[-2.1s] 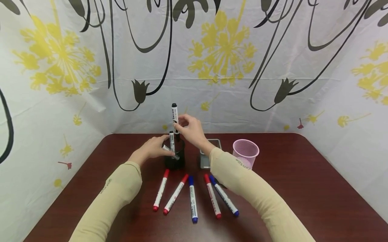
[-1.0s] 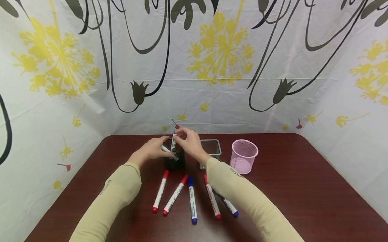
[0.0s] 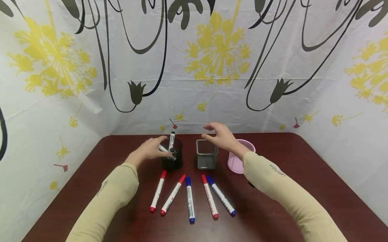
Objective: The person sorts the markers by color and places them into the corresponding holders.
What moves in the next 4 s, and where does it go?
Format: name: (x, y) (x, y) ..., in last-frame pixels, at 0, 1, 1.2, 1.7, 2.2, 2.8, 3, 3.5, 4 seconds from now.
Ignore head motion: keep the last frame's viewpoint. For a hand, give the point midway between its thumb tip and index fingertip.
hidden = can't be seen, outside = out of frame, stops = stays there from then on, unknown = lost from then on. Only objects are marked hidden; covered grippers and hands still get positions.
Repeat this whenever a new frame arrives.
blue-capped white marker: (190, 200) (190, 200) (190, 200) (190, 200) (190, 200) (192, 197) (194, 200) (205, 213) (209, 210)
left hand: (173, 146) (172, 144) (174, 142) (195, 188) (198, 208) (200, 212) (203, 212) (209, 211) (214, 212)
right hand: (206, 133) (213, 147) stops

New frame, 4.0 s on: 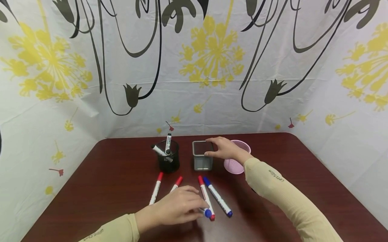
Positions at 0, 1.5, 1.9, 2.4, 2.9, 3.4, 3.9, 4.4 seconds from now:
blue-capped white marker: (204, 210) (200, 158) (201, 147) (201, 134) (202, 129) (201, 137) (201, 145) (200, 150)
left hand: (209, 212) (206, 153) (208, 139) (208, 127) (207, 121) (206, 129) (206, 137) (205, 142)

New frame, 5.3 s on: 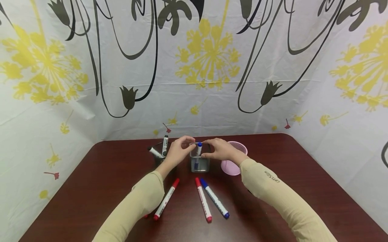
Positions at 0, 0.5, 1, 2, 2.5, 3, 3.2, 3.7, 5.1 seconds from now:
blue-capped white marker: (215, 198) (215, 198) (215, 198) (215, 198) (221, 212) (224, 208) (221, 204) (209, 183) (193, 132)
left hand: (199, 143) (205, 150) (227, 189) (225, 207) (224, 210) (225, 207) (224, 205) (215, 179) (197, 123)

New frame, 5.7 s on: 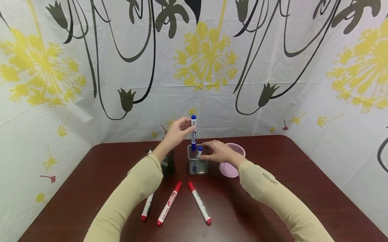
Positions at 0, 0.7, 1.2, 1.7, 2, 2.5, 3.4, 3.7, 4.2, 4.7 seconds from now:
blue-capped white marker: (194, 132) (194, 141) (193, 147) (193, 153) (193, 155) (203, 160) stops
left hand: (199, 125) (198, 134) (198, 140) (197, 146) (198, 147) (197, 144) (189, 182) (170, 190) (158, 202) (158, 205)
right hand: (204, 152) (204, 152) (204, 152) (204, 152) (204, 152) (204, 152) (222, 143) (234, 144) (238, 150) (238, 152)

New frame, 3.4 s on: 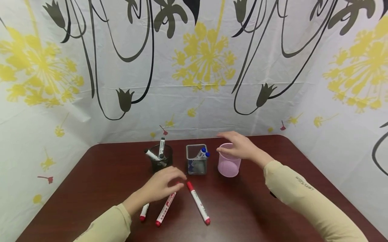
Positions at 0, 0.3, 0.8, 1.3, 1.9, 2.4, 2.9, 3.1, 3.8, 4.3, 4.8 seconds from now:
red-capped white marker: (145, 210) (145, 210) (150, 199) (150, 201) (156, 200) (173, 196) (184, 196) (187, 195) (199, 190) (208, 176) (213, 160)
left hand: (188, 182) (168, 190) (157, 202) (156, 206) (161, 199) (178, 195) (188, 194) (190, 192) (203, 186) (209, 171) (216, 154)
right hand: (221, 143) (233, 143) (236, 150) stops

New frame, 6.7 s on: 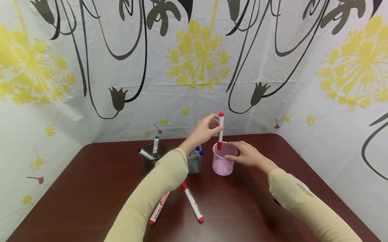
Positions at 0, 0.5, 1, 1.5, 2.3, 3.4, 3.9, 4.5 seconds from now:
red-capped white marker: (221, 131) (223, 136) (222, 144) (222, 149) (218, 153) stops
red-capped white marker: (192, 202) (192, 202) (192, 202) (192, 202) (192, 202) (192, 202) (197, 214) (192, 201)
left hand: (226, 124) (228, 129) (228, 137) (229, 141) (226, 143) (210, 197) (205, 212) (202, 213)

